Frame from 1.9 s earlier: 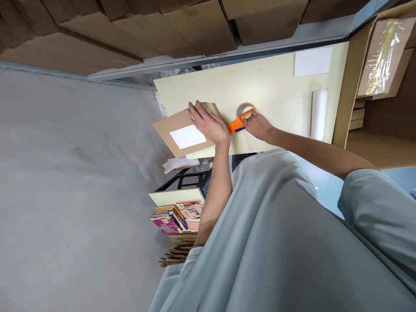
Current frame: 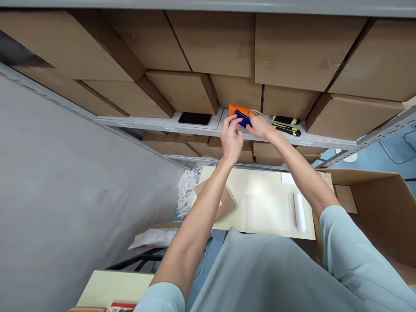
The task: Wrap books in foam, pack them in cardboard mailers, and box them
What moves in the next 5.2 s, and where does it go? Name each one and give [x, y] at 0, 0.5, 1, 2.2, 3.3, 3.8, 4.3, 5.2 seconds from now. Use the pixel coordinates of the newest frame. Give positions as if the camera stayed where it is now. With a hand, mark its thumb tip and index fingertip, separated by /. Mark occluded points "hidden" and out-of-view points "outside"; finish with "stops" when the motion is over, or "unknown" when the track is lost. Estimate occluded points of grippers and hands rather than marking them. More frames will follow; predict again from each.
small cardboard mailer box: [220, 199] [220, 199] [220, 194] [211, 198] [217, 196] [227, 178] [244, 189] [249, 190]
left hand: [238, 130]/[244, 119] [225, 179]/[227, 172] [235, 202]/[231, 193] [226, 180]/[225, 174] [211, 192]/[211, 194] [216, 192]/[216, 183] [231, 204]/[229, 191] [237, 192]/[234, 190]
right hand: [248, 125]/[248, 119] [249, 145]/[249, 137] [239, 212]/[236, 209] [244, 203]/[242, 206] [234, 195]/[242, 194] [245, 198]/[249, 188] [261, 206]/[262, 197] [265, 192]/[264, 193]

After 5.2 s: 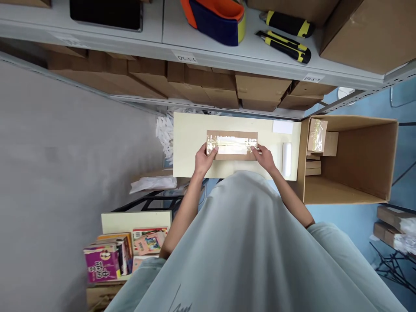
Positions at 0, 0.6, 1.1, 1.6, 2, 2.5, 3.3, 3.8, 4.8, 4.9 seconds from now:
white shipping label: [283, 127] [283, 127] [283, 127] [283, 127] [283, 127] [278, 128] [271, 124] [267, 126] [256, 166] [252, 168]
left hand: [217, 147]/[215, 144] [219, 157]/[218, 149] [214, 141]/[213, 139] [262, 141]/[256, 122] [273, 139]/[269, 128] [269, 137]/[270, 133] [267, 119]/[265, 121] [263, 124]/[261, 128] [256, 154]/[251, 155] [254, 155]/[249, 152]
right hand: [251, 147]/[250, 147] [246, 157]/[250, 148] [251, 144]/[251, 146] [248, 151]/[252, 141] [277, 135]/[275, 132] [286, 131]/[284, 131] [275, 126]/[271, 124] [272, 131]/[271, 123] [254, 166]/[257, 171] [251, 169]/[256, 176]

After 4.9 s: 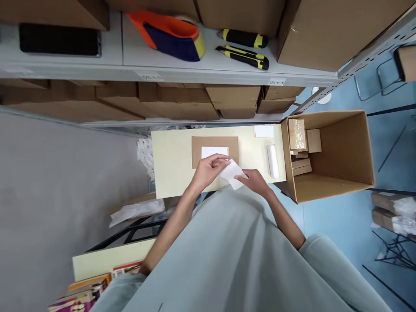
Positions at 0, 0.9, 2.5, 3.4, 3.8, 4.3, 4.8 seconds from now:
white shipping label: [233, 174] [150, 180] [153, 185] [156, 192] [164, 193] [165, 174] [182, 165]
left hand: [231, 161]/[229, 159] [126, 220]/[142, 211] [170, 199]/[176, 196] unknown
right hand: [234, 176]/[241, 182] [132, 196]/[163, 196] [158, 206]/[165, 199] [165, 198]/[175, 203] [165, 197]/[176, 202] [172, 181]/[177, 185] [186, 191]/[187, 195]

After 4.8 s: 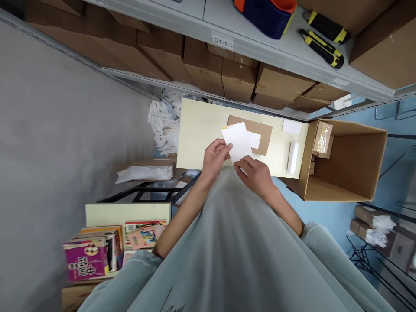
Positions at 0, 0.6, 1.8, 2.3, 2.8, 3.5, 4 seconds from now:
white shipping label: [237, 142] [256, 154] [245, 162] [249, 143] [247, 139] stops
left hand: [234, 143]/[228, 147] [250, 154]/[249, 153] [239, 153]/[235, 151] [235, 139]/[233, 138] stops
right hand: [236, 166]/[233, 170] [264, 146]/[261, 149] [254, 174]/[253, 178] [263, 145]/[263, 148] [259, 140]/[259, 143] stops

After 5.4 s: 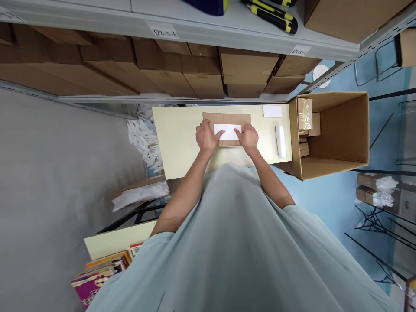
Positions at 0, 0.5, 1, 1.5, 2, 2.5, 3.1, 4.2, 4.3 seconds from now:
small cardboard mailer box: [227, 129] [227, 129] [227, 129] [227, 129] [227, 129] [227, 129] [220, 122] [194, 145] [194, 147]
white shipping label: [228, 132] [228, 131] [228, 131] [228, 131] [228, 131] [228, 131] [219, 119] hidden hidden
left hand: [226, 131]/[213, 121] [231, 139]/[230, 126] [228, 140]/[228, 127] [227, 139]/[226, 127] [229, 142]/[226, 129] [222, 140]/[217, 127] [205, 142]/[203, 135] [171, 144]/[173, 145] [171, 146]/[173, 145]
right hand: [233, 126]/[240, 131] [229, 141]/[226, 130] [230, 138]/[228, 127] [233, 134]/[233, 124] [235, 136]/[235, 125] [238, 138]/[239, 127] [241, 137]/[243, 127] [220, 141]/[223, 139] [220, 143]/[222, 141]

